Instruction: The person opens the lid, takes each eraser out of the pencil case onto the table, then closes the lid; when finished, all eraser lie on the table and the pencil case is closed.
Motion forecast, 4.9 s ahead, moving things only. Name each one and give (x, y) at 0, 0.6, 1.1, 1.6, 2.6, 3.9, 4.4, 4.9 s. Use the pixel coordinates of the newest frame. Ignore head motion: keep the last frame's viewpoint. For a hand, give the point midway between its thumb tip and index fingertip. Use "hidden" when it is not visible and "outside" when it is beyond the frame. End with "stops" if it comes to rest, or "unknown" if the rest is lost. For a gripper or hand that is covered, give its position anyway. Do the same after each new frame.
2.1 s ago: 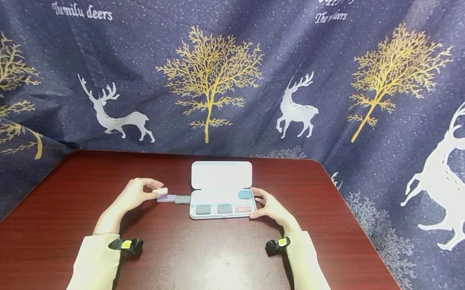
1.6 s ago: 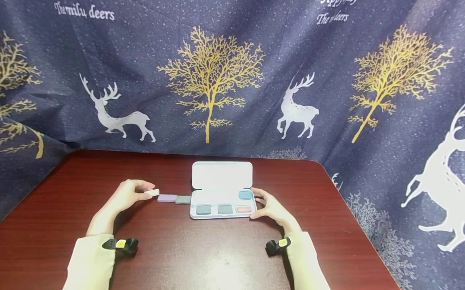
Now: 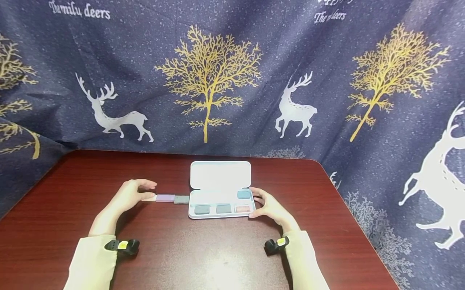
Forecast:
left hand: (155, 191) (185, 192) (207, 193) (229, 195) (244, 195) stops

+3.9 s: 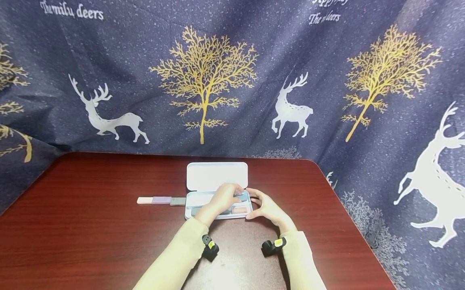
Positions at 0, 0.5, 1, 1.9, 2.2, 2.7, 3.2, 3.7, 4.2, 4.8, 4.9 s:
blue rounded eraser: (242, 197) (242, 196) (243, 196) (241, 195) (241, 195) (238, 196) (225, 194) (203, 190) (177, 192) (155, 193) (150, 192)
left hand: (241, 196) (240, 197) (240, 198) (239, 196) (239, 196) (237, 197) (224, 195) (202, 190) (175, 191) (152, 193) (148, 192)

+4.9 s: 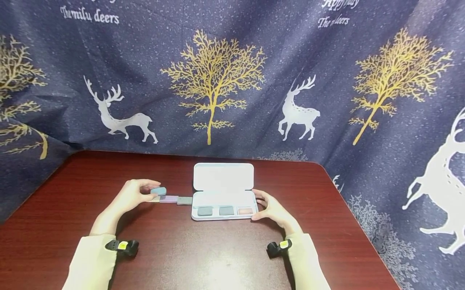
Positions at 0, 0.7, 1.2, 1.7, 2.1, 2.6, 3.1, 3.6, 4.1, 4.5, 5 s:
blue rounded eraser: (158, 191) (139, 195) stops
left hand: (156, 191) (138, 194) (136, 196) (137, 197) (137, 196) (158, 188) (185, 197) (199, 206) (204, 211) stops

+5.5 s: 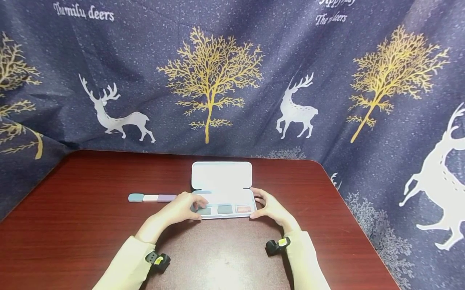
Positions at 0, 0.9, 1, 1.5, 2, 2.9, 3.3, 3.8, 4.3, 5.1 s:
gray-green rounded eraser: (204, 211) (204, 211) (204, 211) (204, 211) (204, 211) (205, 211) (205, 211) (205, 211) (196, 204) (182, 211)
left hand: (203, 213) (203, 213) (204, 213) (203, 212) (204, 212) (205, 211) (204, 212) (204, 211) (195, 202) (183, 210)

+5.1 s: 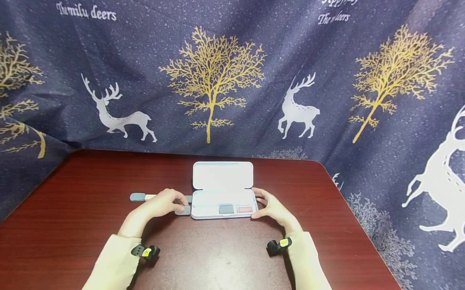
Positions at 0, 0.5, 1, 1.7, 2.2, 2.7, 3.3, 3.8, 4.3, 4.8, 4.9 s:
left hand: (184, 209) (185, 206) (185, 206) (186, 206) (186, 205) (190, 202) (210, 207) (225, 213) stops

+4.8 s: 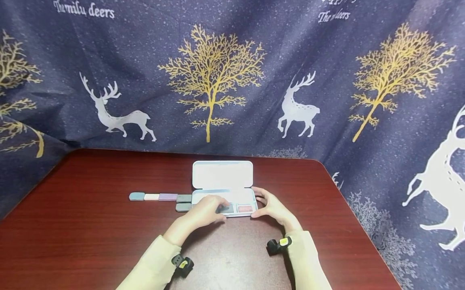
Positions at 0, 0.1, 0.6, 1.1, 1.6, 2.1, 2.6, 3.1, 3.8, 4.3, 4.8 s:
gray-green rectangular eraser: (226, 209) (226, 209) (226, 209) (226, 209) (227, 209) (228, 209) (228, 209) (228, 210) (224, 207) (207, 202) (181, 202)
left hand: (227, 213) (227, 213) (229, 215) (229, 215) (229, 211) (227, 209) (226, 209) (227, 209) (223, 205) (206, 200) (181, 200)

